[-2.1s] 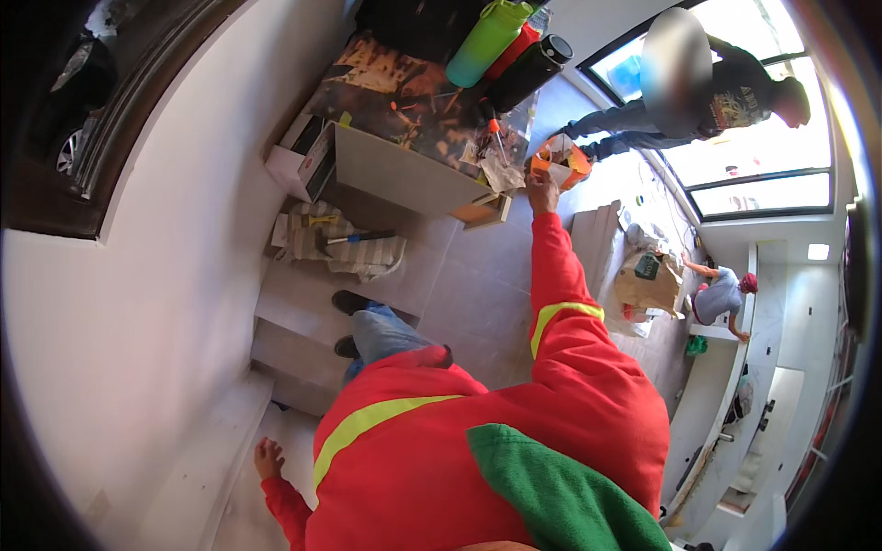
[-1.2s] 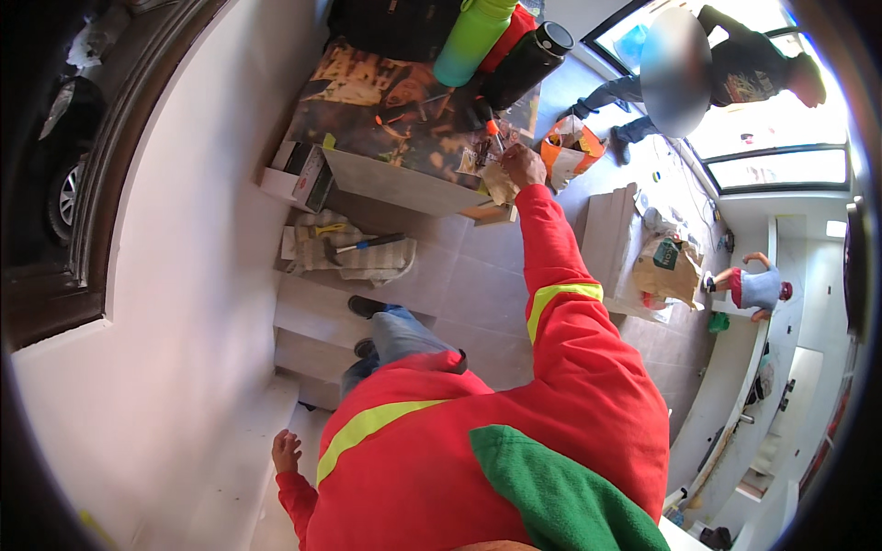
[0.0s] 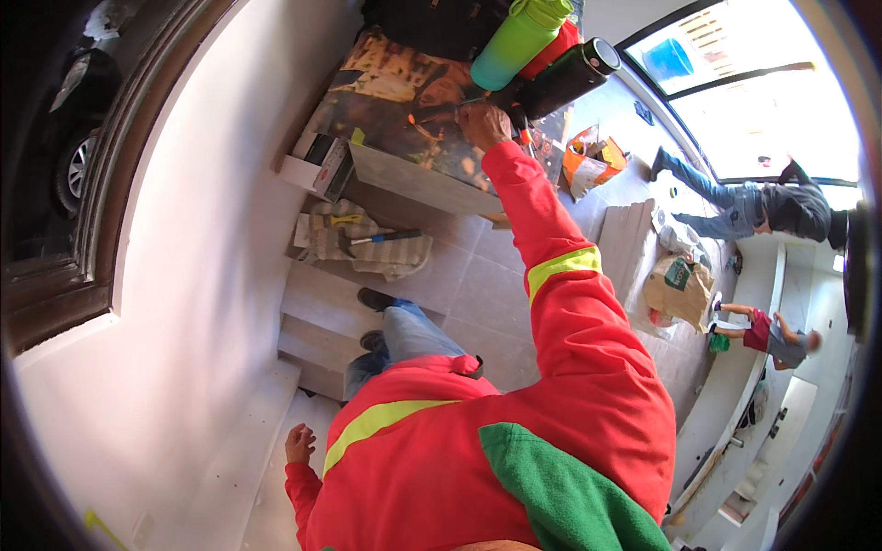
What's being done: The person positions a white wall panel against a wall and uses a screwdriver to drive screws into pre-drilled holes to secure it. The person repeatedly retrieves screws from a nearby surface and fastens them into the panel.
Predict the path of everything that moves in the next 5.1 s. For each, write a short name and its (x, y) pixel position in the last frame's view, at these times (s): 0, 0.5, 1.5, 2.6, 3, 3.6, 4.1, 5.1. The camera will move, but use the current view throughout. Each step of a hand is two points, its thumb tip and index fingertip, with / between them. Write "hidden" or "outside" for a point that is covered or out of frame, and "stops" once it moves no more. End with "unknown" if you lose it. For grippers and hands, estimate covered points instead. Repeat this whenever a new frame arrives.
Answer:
right hand: (459, 121)/(464, 117) (468, 111)/(472, 104) outside stops

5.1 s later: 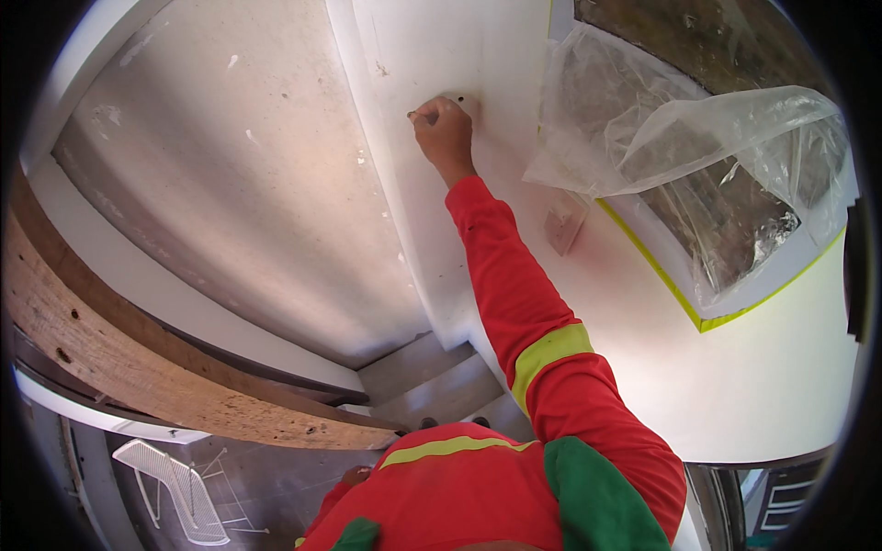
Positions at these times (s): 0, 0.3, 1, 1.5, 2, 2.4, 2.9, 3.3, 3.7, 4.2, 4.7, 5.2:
right hand: (415, 116)/(422, 119) (415, 114)/(421, 115) (413, 120)/(419, 124) (402, 116)/(412, 126) (405, 146)/(429, 120) (409, 146)/(452, 102) (427, 410)/(431, 399) outside outside outside outside outside

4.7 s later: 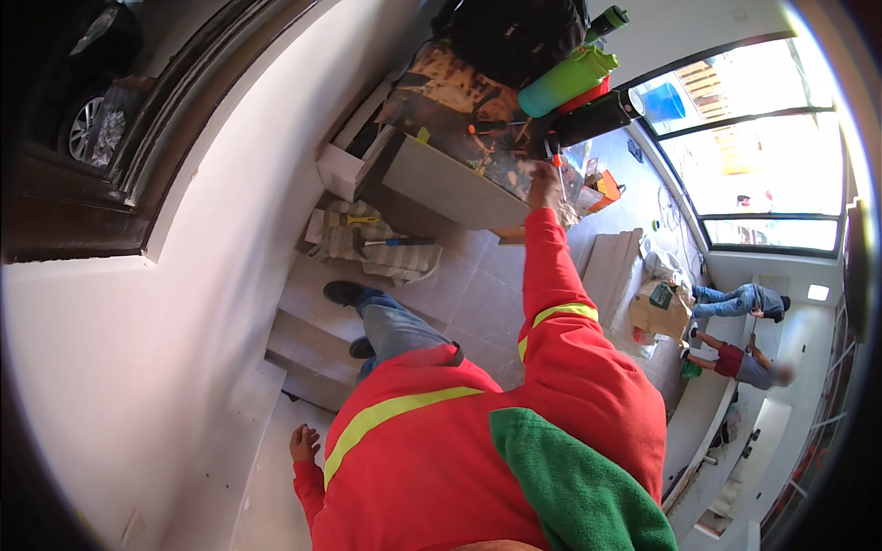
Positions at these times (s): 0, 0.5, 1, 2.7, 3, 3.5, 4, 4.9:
left hand: (306, 425)/(306, 421) (299, 421)/(299, 417) (315, 429)/(314, 425) (216, 501)/(209, 503) unknown
right hand: (534, 168)/(535, 163) (559, 190)/(564, 192) (537, 174)/(544, 174) (341, 307)/(332, 303) (201, 531)/(200, 530) unknown

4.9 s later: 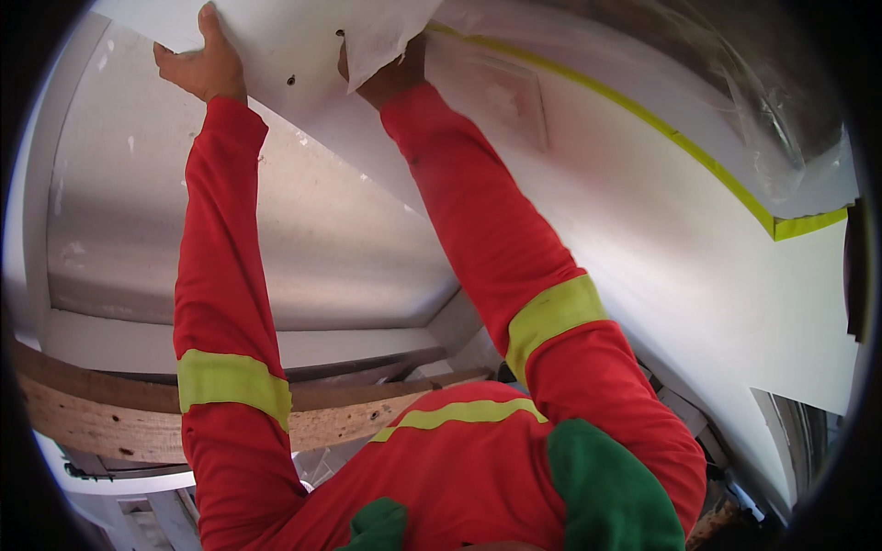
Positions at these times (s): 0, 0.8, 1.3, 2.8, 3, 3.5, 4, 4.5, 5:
thin dark metal screwdriver bit: (343, 37) (348, 35) (350, 34) (351, 28) (360, 45) (351, 41) (342, 37) (339, 47) (341, 38)
left hand: (214, 7)/(174, 28) (210, 8)/(161, 34) (214, 13)/(159, 47) (221, 2)/(162, 36) (211, 14)/(159, 44) (210, 14)/(170, 35) (214, 21)/(161, 45) (211, 22)/(154, 49) (211, 18)/(159, 42)
right hand: (339, 45)/(348, 48) (351, 35)/(354, 35) (363, 38)/(371, 39) (361, 27)/(367, 27) (365, 45)/(376, 45) (346, 44)/(351, 47) (348, 41)/(347, 48) (355, 56)/(349, 60) (351, 44)/(355, 45)

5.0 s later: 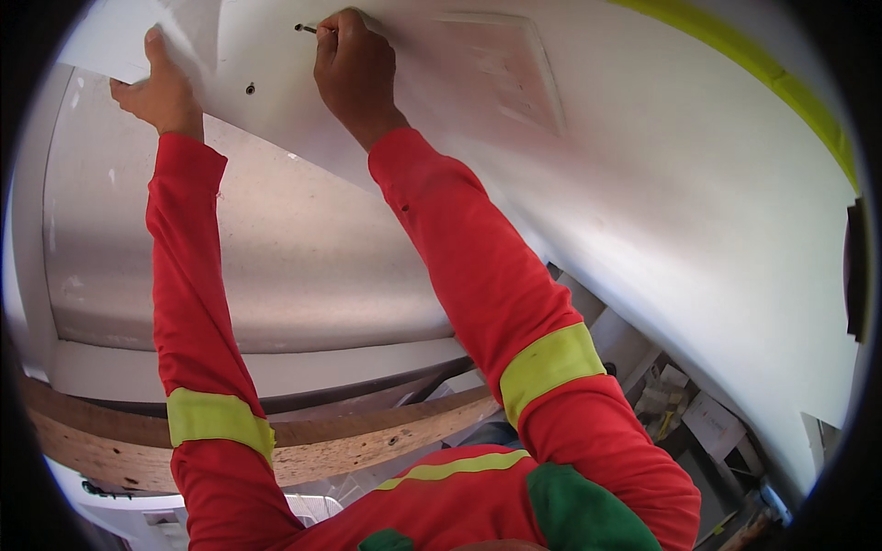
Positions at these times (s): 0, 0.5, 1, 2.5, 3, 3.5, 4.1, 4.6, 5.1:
thin dark metal screwdriver bit: (310, 29) (309, 26) (314, 22) (335, 18) (331, 20) (319, 24) (335, 15) (323, 19) (331, 18)
left hand: (164, 32)/(123, 65) (161, 24)/(130, 46) (172, 21)/(121, 66) stops
right hand: (322, 34)/(328, 35) (318, 30)/(327, 32) (315, 9)/(327, 27) (332, 20)/(358, 25) (328, 27)/(352, 33) (324, 23)/(350, 36) (342, 13)/(369, 28) (325, 7)/(337, 34) (333, 17)/(354, 28)

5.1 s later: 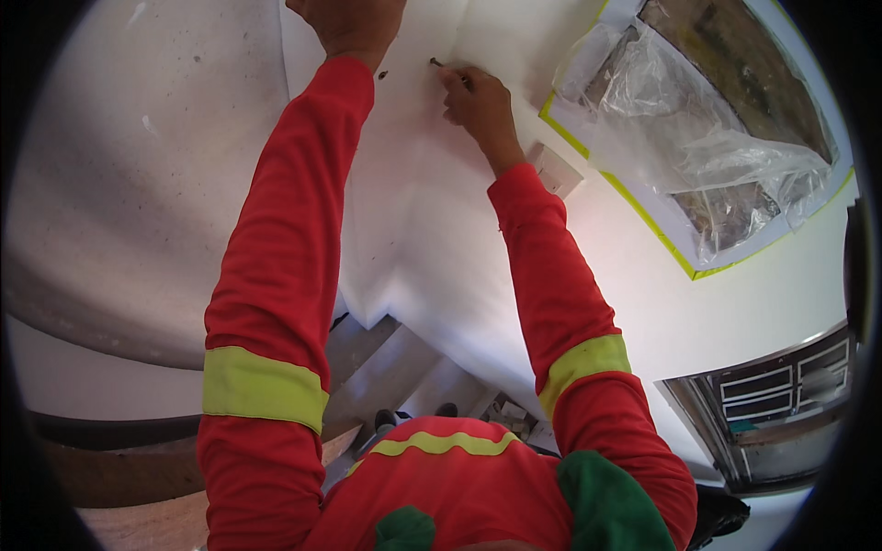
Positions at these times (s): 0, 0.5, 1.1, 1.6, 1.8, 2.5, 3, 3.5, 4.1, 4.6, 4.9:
thin dark metal screwdriver bit: (444, 67) (449, 70) (439, 66) (438, 65) (441, 60) (445, 68) (442, 66) (508, 364) (551, 450) (522, 434) (505, 424)
right hand: (452, 71)/(448, 86) (449, 69)/(450, 85) (445, 68)/(437, 89) (444, 68)/(435, 84) (440, 64)/(447, 70) (437, 67)/(441, 81) (454, 71)/(445, 94) (514, 374)/(494, 391) (555, 461)/(538, 460) (605, 534)/(605, 535) outside

